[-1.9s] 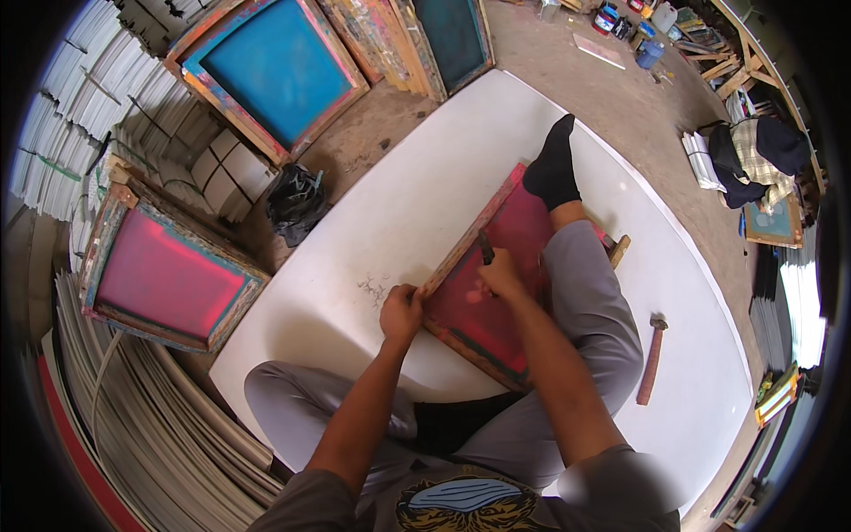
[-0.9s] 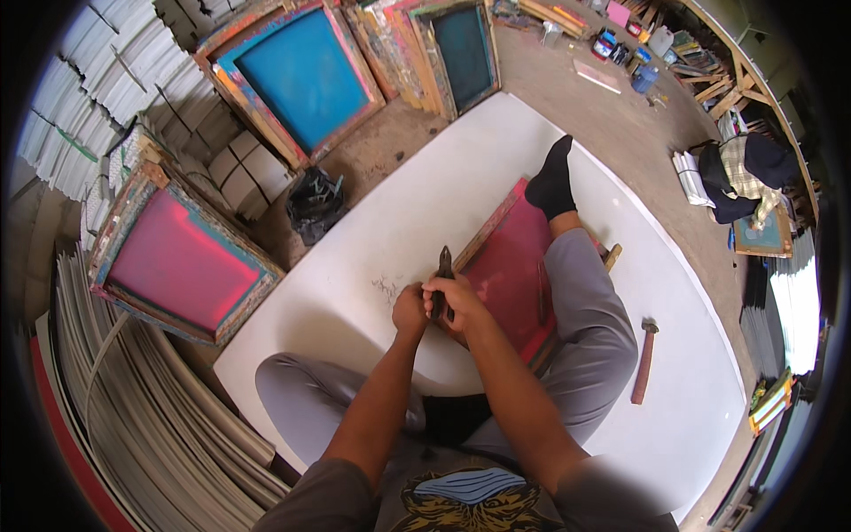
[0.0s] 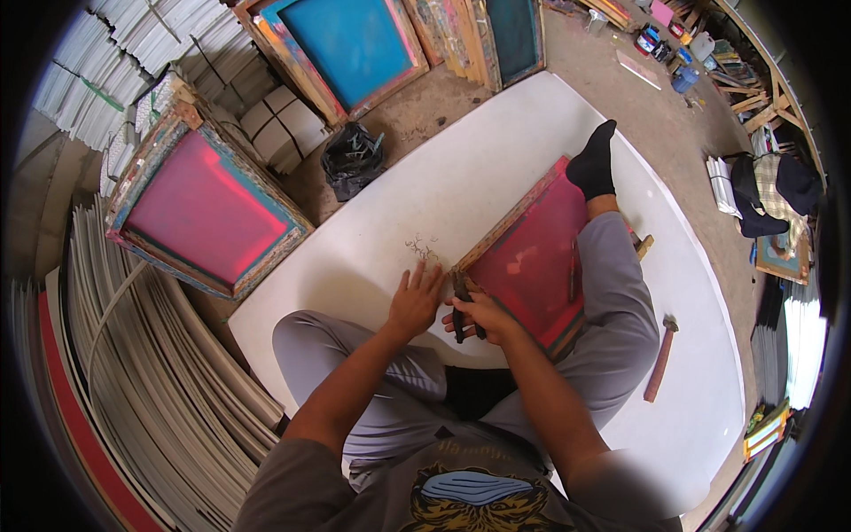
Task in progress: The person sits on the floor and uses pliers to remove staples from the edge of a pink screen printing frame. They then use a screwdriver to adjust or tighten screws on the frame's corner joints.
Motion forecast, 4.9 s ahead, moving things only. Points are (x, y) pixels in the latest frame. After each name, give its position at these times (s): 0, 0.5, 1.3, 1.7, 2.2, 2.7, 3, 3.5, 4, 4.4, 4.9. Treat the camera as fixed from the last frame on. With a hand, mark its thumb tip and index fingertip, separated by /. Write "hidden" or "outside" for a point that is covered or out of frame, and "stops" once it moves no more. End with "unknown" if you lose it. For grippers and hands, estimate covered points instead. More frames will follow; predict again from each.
dark metal pliers: (461, 301) (476, 279) (538, 225) (541, 221) (542, 223) (534, 221) (531, 227) (477, 247) (550, 215) stops
left hand: (442, 297)/(441, 272) (430, 270)/(420, 240) (485, 253)/(476, 238) stops
right hand: (455, 297)/(447, 304) (471, 275)/(466, 280) (531, 228)/(536, 228) (537, 227)/(539, 230) (531, 225)/(539, 227) (538, 233)/(535, 233) (535, 236)/(534, 226) (482, 259)/(486, 252) (554, 223)/(554, 227) stops

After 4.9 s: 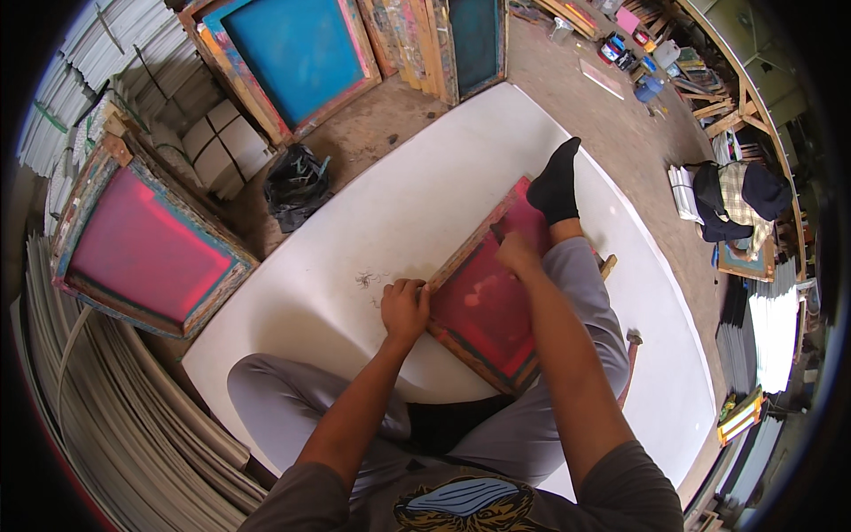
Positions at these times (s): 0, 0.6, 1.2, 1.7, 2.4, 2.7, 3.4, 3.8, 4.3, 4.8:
dark metal pliers: (503, 239) (501, 254) (503, 251) (495, 244) (435, 280) (410, 292) (479, 247) (498, 233) (498, 231) (503, 239)
left hand: (426, 287)/(423, 284) (430, 284)/(428, 281) (428, 282)/(426, 280) (428, 283)/(425, 281) (410, 264)/(412, 268) (390, 269)/(397, 273) (388, 273)/(380, 274) (429, 288)/(422, 281) stops
right hand: (507, 251)/(506, 253) (491, 260)/(491, 253) (493, 261)/(494, 256) (496, 254)/(496, 246) (445, 297)/(447, 286) (414, 311)/(417, 305) (470, 258)/(473, 256) (494, 245)/(501, 241) (502, 245)/(502, 241) (504, 247)/(498, 248)

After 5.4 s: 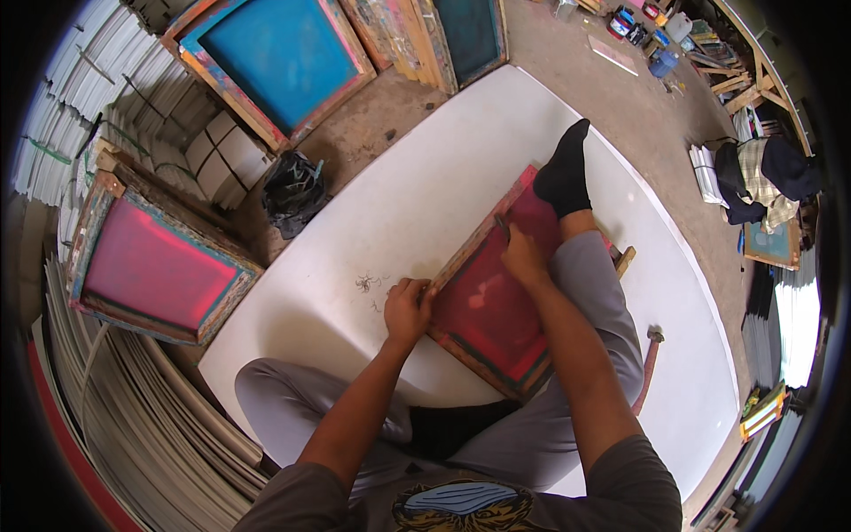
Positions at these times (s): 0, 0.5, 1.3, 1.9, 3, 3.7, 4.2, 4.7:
dark metal pliers: (505, 233) (425, 289) (513, 222) (515, 221) (425, 295) (433, 310) (437, 340) (451, 326)
left hand: (434, 289)/(427, 283) (399, 266)/(410, 271) (429, 290)/(421, 286) (430, 291)/(423, 285) (392, 283)/(387, 285) (401, 315)/(397, 304) (423, 338)/(411, 323) (427, 337)/(432, 308)
right hand: (509, 246)/(509, 235) (437, 304)/(433, 294) (518, 236)/(518, 233) (520, 229)/(517, 224) (418, 310)/(426, 300) (425, 325)/(434, 322) (428, 351)/(431, 344) (441, 335)/(451, 328)

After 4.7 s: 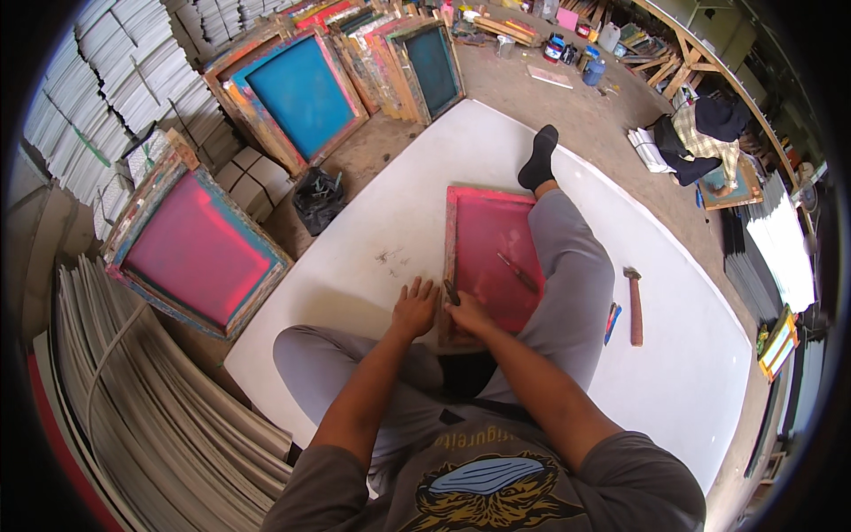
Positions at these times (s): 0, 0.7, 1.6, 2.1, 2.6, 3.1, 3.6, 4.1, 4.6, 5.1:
dark metal pliers: (453, 295) (473, 251) (456, 237) (464, 245) (460, 245) (452, 247) (452, 264) (463, 254) stops
left hand: (435, 310)/(434, 286) (458, 302)/(438, 285) (452, 308)/(435, 288) (452, 308)/(435, 288) (450, 309)/(434, 289) (445, 302)/(430, 288) (412, 256)/(418, 260) (382, 275)/(375, 277) (400, 280)/(395, 280) (443, 285)/(435, 281)
right hand: (446, 303)/(454, 299) (468, 262)/(477, 260) (467, 249)/(468, 249) (462, 256)/(470, 259) (465, 255)/(472, 259) (463, 255)/(462, 253) (450, 275)/(453, 276) (456, 243)/(451, 258) (453, 243)/(447, 258) (455, 261)/(457, 259)

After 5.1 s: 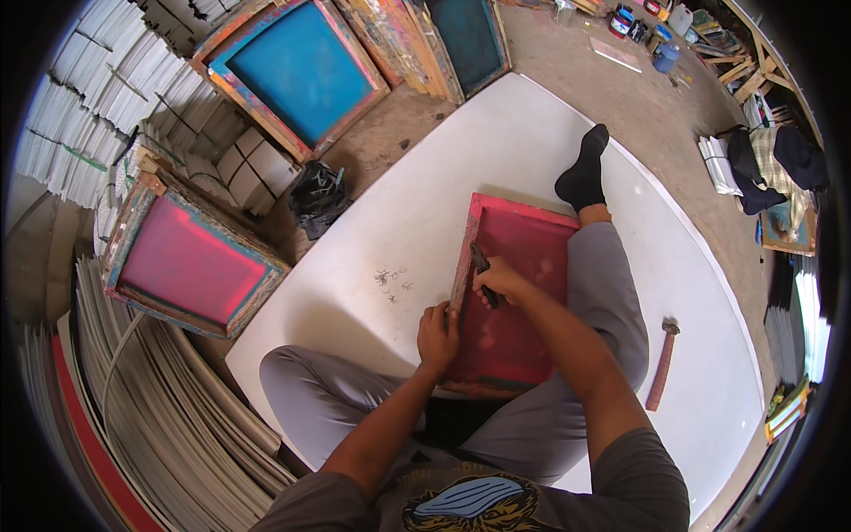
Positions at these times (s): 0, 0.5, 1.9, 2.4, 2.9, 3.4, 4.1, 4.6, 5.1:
dark metal pliers: (483, 270) (468, 281) (475, 269) (480, 266) (480, 263) (441, 306) (475, 264) stops
left hand: (455, 312)/(447, 304) (439, 298)/(441, 298) (400, 290)/(401, 294) (398, 290)/(401, 295) (397, 287)/(401, 292) (410, 274)/(425, 277) (411, 284)/(406, 281) (456, 310)/(449, 298) (456, 311)/(449, 298)
right hand: (474, 284)/(477, 282) (472, 296)/(473, 291) (474, 254)/(462, 272) (471, 284)/(474, 277) (477, 283)/(481, 279) (434, 312)/(440, 318) (473, 250)/(464, 266) (471, 278)/(474, 271) (471, 278)/(474, 272)

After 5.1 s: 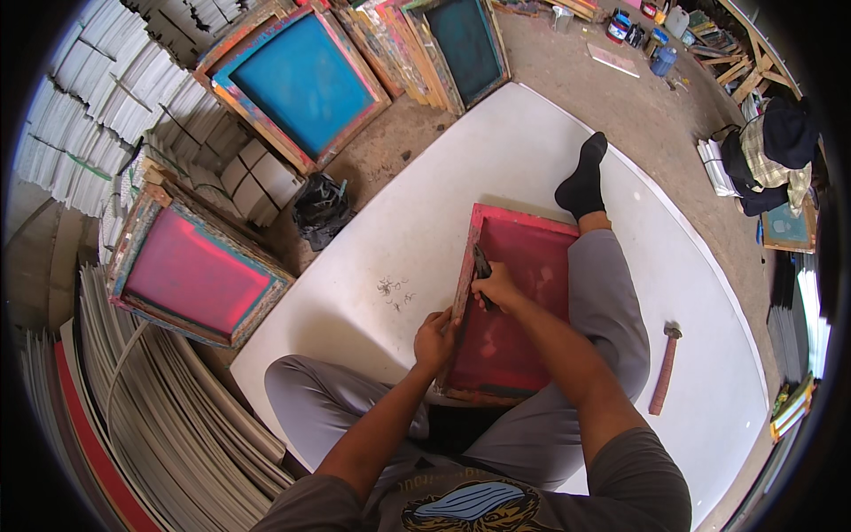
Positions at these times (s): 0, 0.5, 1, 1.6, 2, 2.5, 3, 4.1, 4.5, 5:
dark metal pliers: (483, 270) (483, 271) (479, 268) (484, 273) (486, 271) (485, 269) (462, 282) (477, 267) (485, 263) (485, 259)
left hand: (458, 320)/(451, 307) (457, 320)/(450, 307) (455, 319)/(448, 306) (457, 319)/(450, 305) (457, 319)/(450, 305) (456, 320)/(450, 308) (431, 293)/(437, 295) (423, 299)/(417, 296) (461, 318)/(450, 308) (461, 318)/(452, 309)
right hand: (473, 286)/(476, 281) (474, 285)/(477, 280) (474, 283)/(477, 279) (479, 265)/(473, 275) (480, 263)/(474, 273) (477, 282)/(479, 279) (466, 301)/(468, 297) (475, 252)/(465, 271) (474, 273)/(477, 273) (482, 279)/(484, 274)

